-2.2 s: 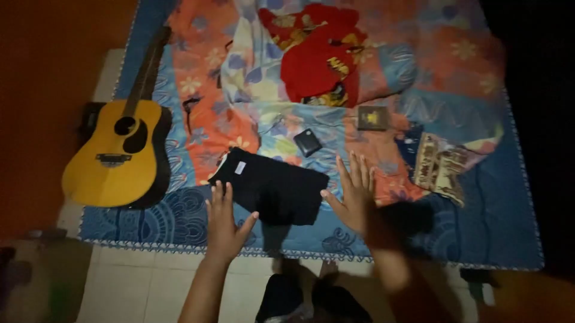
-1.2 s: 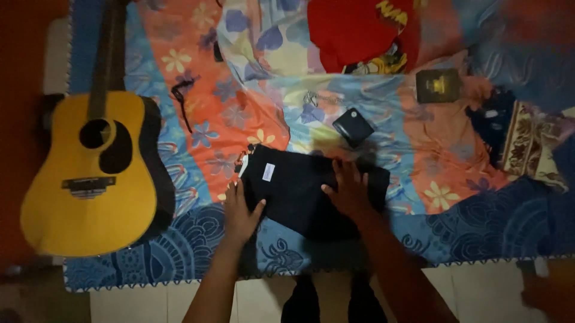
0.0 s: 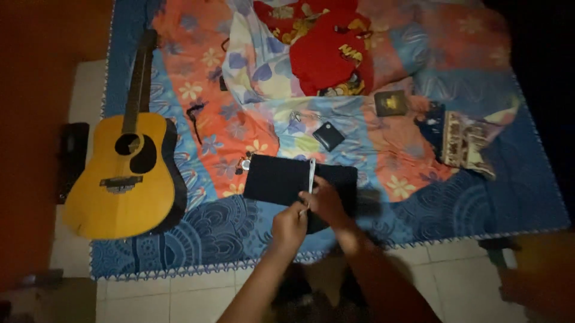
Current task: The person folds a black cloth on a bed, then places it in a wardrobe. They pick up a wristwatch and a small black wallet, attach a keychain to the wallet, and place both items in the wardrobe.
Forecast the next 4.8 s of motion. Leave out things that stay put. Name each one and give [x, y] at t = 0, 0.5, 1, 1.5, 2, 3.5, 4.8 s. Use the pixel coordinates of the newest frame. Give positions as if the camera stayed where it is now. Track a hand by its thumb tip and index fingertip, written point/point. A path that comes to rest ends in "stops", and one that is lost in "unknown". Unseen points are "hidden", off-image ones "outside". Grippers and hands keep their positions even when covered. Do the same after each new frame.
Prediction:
black cloth trousers: [301, 186] [313, 192] [310, 192] [298, 190] [281, 192] [365, 178] [334, 187]
left hand: [302, 211]/[306, 211] [330, 223]/[320, 194] [348, 239]/[317, 192] [329, 236]/[296, 191] [291, 251]/[271, 198] [394, 211]/[370, 182] [380, 231]/[360, 195]
right hand: [299, 193]/[311, 177] [339, 178]/[336, 157] [331, 181]/[328, 157] [312, 177]/[309, 151] [287, 177]/[284, 150] [447, 163]/[450, 143] [398, 163]/[401, 142]

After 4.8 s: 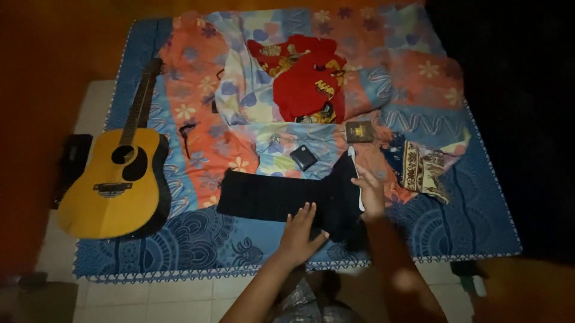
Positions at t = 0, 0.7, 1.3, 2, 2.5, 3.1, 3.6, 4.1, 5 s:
black cloth trousers: [299, 198] [316, 196] [346, 193] [374, 191] [345, 194] [301, 199] [288, 201] stops
left hand: [328, 235]/[315, 204] [324, 229]/[310, 202] [405, 214]/[385, 188] [432, 202]/[416, 181] [395, 200]/[371, 179] [269, 204]/[258, 186] [271, 221]/[261, 202] [280, 209]/[267, 193] [295, 206]/[285, 194]
right hand: [352, 179]/[357, 162] [389, 178]/[394, 162] [407, 177]/[409, 162] [425, 176]/[428, 161] [371, 182]/[367, 171] [291, 197]/[287, 188] [309, 202]/[306, 197] [318, 197]/[329, 188] [324, 194]/[330, 190]

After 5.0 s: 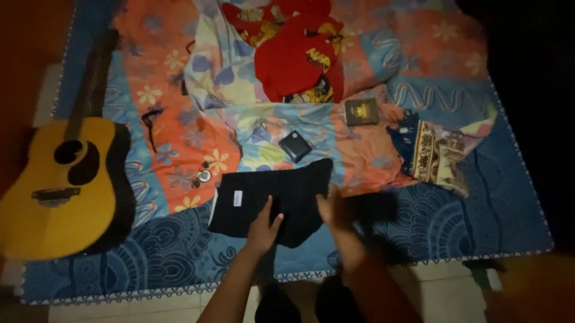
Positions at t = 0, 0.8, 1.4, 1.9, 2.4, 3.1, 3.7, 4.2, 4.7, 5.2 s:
black cloth trousers: [274, 201] [247, 198] [250, 206] [245, 212] [271, 209] [294, 215] [321, 225] [338, 268] [351, 281] [316, 252]
left hand: [280, 213]/[269, 197] [236, 203]/[224, 192] [234, 210]/[217, 203] [227, 223]/[225, 219] [246, 224]/[238, 199] [263, 226]/[253, 204] [295, 242]/[273, 215] [322, 267]/[302, 246] [333, 282]/[327, 251] [275, 247]/[240, 212]
right hand: [318, 194]/[326, 188] [248, 209]/[245, 196] [260, 214]/[278, 206] [263, 216]/[282, 195] [300, 203]/[323, 181] [337, 207]/[348, 189] [368, 201]/[369, 184] [370, 240]/[374, 160] [353, 259]/[338, 205] [342, 201]/[343, 184]

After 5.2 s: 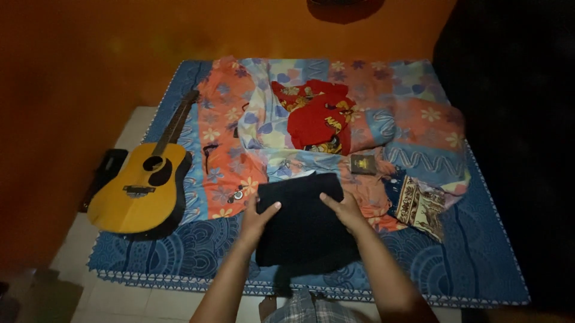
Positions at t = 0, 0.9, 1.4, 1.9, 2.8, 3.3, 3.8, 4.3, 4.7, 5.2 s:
black cloth trousers: [303, 220] [289, 203] [299, 209] [306, 208] [284, 227] [210, 258] [124, 307] outside outside outside
left hand: [281, 205]/[265, 191] [269, 202]/[257, 189] [273, 228]/[265, 199] [300, 223]/[277, 198] [273, 248]/[247, 227] [190, 288]/[167, 268] outside outside outside outside
right hand: [320, 192]/[325, 189] [312, 199]/[321, 190] [331, 203]/[335, 197] [331, 213]/[345, 189] [310, 225]/[318, 198] [243, 250]/[249, 217] [163, 288]/[173, 251] outside/[98, 286] outside outside

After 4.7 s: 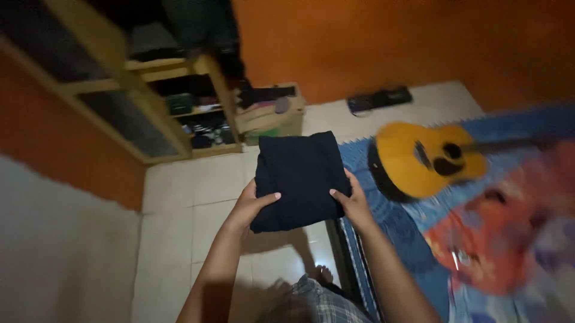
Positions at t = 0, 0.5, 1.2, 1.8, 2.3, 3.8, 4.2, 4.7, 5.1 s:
black cloth trousers: [300, 181] [263, 176] [214, 172] [156, 166] [134, 135] [118, 48] [122, 43] [123, 33] [128, 17]
left hand: [285, 197]/[272, 175] [256, 197]/[232, 187] [197, 201]/[181, 190] [136, 193]/[128, 180] [114, 147]/[112, 142] [102, 54]/[104, 59] [101, 44]/[103, 46] [106, 28]/[102, 37] [110, 17]/[108, 26]
right hand: [330, 190]/[341, 168] [293, 172]/[294, 147] [243, 167]/[247, 145] [183, 164]/[190, 142] [170, 136]/[178, 118] [136, 50]/[154, 42] [153, 49]/[169, 55] [143, 38]/[161, 52] [135, 12]/[159, 22]

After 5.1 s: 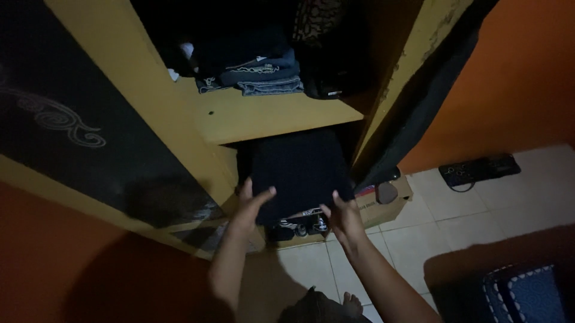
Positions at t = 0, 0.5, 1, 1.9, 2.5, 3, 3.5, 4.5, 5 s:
black cloth trousers: [299, 175] [297, 172] [295, 170] [292, 165] [290, 163] [292, 165] [292, 165] [292, 165] hidden
left hand: [281, 184]/[253, 175] [275, 195]/[275, 196] [287, 194]/[261, 186] [279, 185]/[253, 192] [280, 190]/[256, 189] [275, 206]/[261, 193] [285, 216]/[272, 198] outside/[478, 281] outside
right hand: [327, 182]/[338, 174] [324, 187]/[322, 186] [315, 184]/[329, 179] [321, 183]/[328, 185] [323, 183]/[316, 187] [325, 194]/[323, 190] [336, 211]/[336, 205] outside outside

